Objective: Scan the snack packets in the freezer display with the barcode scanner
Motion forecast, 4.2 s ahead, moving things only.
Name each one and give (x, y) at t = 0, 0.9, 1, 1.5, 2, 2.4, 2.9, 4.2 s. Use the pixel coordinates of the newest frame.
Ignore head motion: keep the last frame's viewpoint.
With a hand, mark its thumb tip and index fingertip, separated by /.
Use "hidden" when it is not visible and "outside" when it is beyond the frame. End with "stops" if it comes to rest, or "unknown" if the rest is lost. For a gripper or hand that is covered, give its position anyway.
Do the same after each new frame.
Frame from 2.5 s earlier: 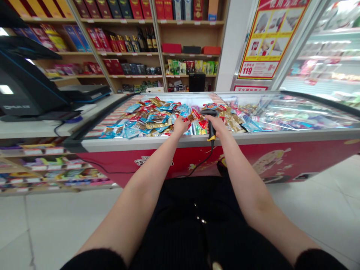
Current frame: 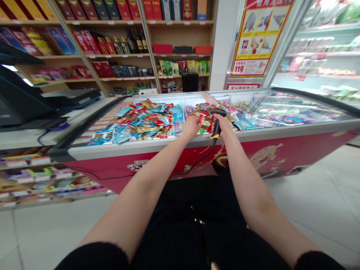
black and yellow barcode scanner: (217, 120) (213, 121) (211, 121) (197, 116) (190, 117) (194, 116) (205, 118) (208, 123)
red and gold snack packet: (200, 120) (191, 123) (189, 122) (176, 117) (173, 117) (171, 116) hidden hidden
left hand: (199, 123)/(198, 123) (193, 130)/(188, 124) (191, 129)/(187, 127) (179, 122)/(177, 119) (176, 123)/(174, 120) (174, 121)/(172, 118) (168, 115)/(166, 108) unknown
right hand: (214, 114)/(216, 119) (209, 115)/(211, 119) (207, 115)/(209, 120) (190, 111)/(193, 116) (182, 113)/(186, 117) (187, 112)/(190, 116) (200, 114)/(202, 118) (202, 118)/(204, 122)

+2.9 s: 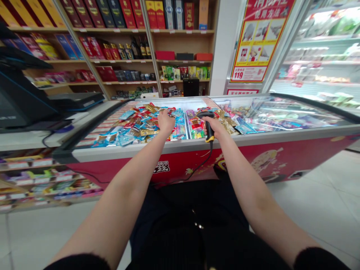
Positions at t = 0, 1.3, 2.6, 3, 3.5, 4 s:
right hand: (203, 118)/(205, 122) (204, 122)/(206, 126) (193, 119)/(198, 123) (194, 119)/(198, 123) (198, 119)/(201, 123) (206, 119)/(208, 123)

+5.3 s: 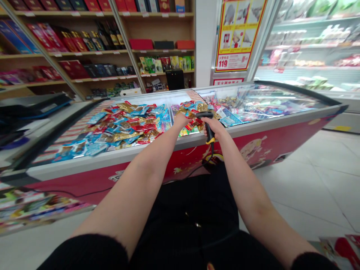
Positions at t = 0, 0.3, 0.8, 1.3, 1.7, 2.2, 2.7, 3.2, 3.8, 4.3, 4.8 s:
black and yellow barcode scanner: (207, 123) (205, 123) (192, 119) (188, 119) (185, 118) (183, 118) (190, 120) (207, 120) (206, 121) (198, 121) (188, 119)
red and gold snack packet: (190, 117) (185, 116) (174, 116) (171, 116) (169, 116) (145, 109) hidden hidden hidden hidden hidden
red and gold snack packet: hidden hidden hidden hidden hidden hidden hidden hidden (187, 119) (180, 117) (174, 115)
left hand: (190, 121)/(186, 120) (187, 121)/(185, 120) (175, 124)/(172, 121) (174, 125)/(170, 121) (171, 125)/(168, 122) (146, 119)/(144, 115) (151, 118)/(151, 113) (193, 125)/(193, 122) (186, 123)/(183, 121) (180, 126)/(180, 123) (175, 124)/(174, 121)
right hand: (201, 119)/(204, 123) (199, 119)/(201, 124) (185, 115)/(188, 119) unknown

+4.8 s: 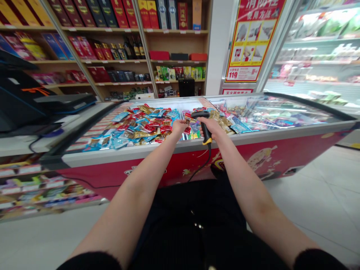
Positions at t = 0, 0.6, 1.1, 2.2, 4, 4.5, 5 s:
black and yellow barcode scanner: (204, 122) (202, 123) (206, 122) (228, 124) (201, 127) (201, 127) (214, 124)
gold snack packet: hidden hidden hidden (216, 124) (180, 119) (180, 119) (156, 111)
right hand: (198, 119)/(201, 124) (196, 119)/(199, 123) (201, 118)/(203, 122) (223, 121)/(224, 125) (196, 123)/(198, 127) (195, 123)/(198, 127) (209, 120)/(211, 124)

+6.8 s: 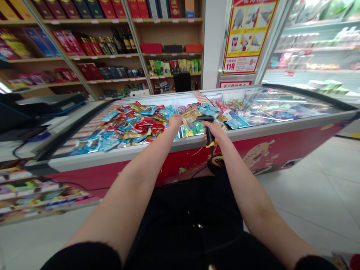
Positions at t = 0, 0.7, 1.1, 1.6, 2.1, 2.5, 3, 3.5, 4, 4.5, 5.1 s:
black and yellow barcode scanner: (208, 126) (192, 127) (193, 127) (193, 126) (200, 125) (222, 124) (228, 127) (222, 125) (207, 123) (203, 123) (203, 123)
gold snack packet: (191, 116) (179, 115) (179, 115) (171, 116) (163, 117) (156, 118) (156, 118) (156, 118) (156, 118) (156, 118) hidden
gold snack packet: hidden hidden hidden hidden hidden (206, 120) (207, 120) (200, 118) (187, 118) (184, 118) (169, 111)
left hand: (183, 120)/(183, 116) (170, 118)/(169, 117) (171, 118)/(169, 116) unknown
right hand: (202, 122)/(204, 126) (185, 124)/(188, 128) (187, 124)/(190, 129) (186, 123)/(190, 127) (193, 122)/(197, 126) (216, 120)/(218, 124) (223, 123)/(224, 126) (216, 121)/(218, 125) (201, 119)/(204, 123) (197, 119)/(200, 123) (198, 119)/(200, 123)

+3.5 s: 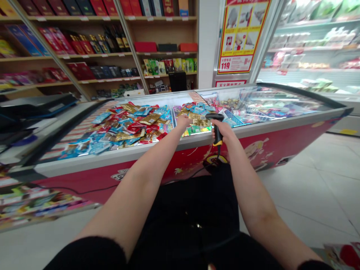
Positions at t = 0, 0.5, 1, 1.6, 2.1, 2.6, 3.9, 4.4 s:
black and yellow barcode scanner: (216, 124) (201, 123) (197, 123) (197, 123) (201, 124) (214, 125) (198, 127) (186, 126)
gold snack packet: (195, 119) (181, 118) (178, 118) (163, 111) hidden hidden hidden hidden
gold snack packet: hidden hidden hidden hidden hidden (193, 117) (178, 117) (167, 120)
left hand: (193, 121)/(189, 120) (176, 119)/(173, 118) (172, 119)/(169, 119) (156, 113)/(152, 112) (157, 114)/(157, 110) (188, 120)/(186, 117) (175, 119)/(173, 119) (166, 115)/(161, 114)
right hand: (211, 121)/(213, 125) (195, 119)/(198, 123) (191, 120)/(194, 124) (192, 119)/(194, 123) (195, 120)/(198, 124) (208, 122)/(210, 125) (191, 124)/(194, 129) (177, 124)/(181, 128)

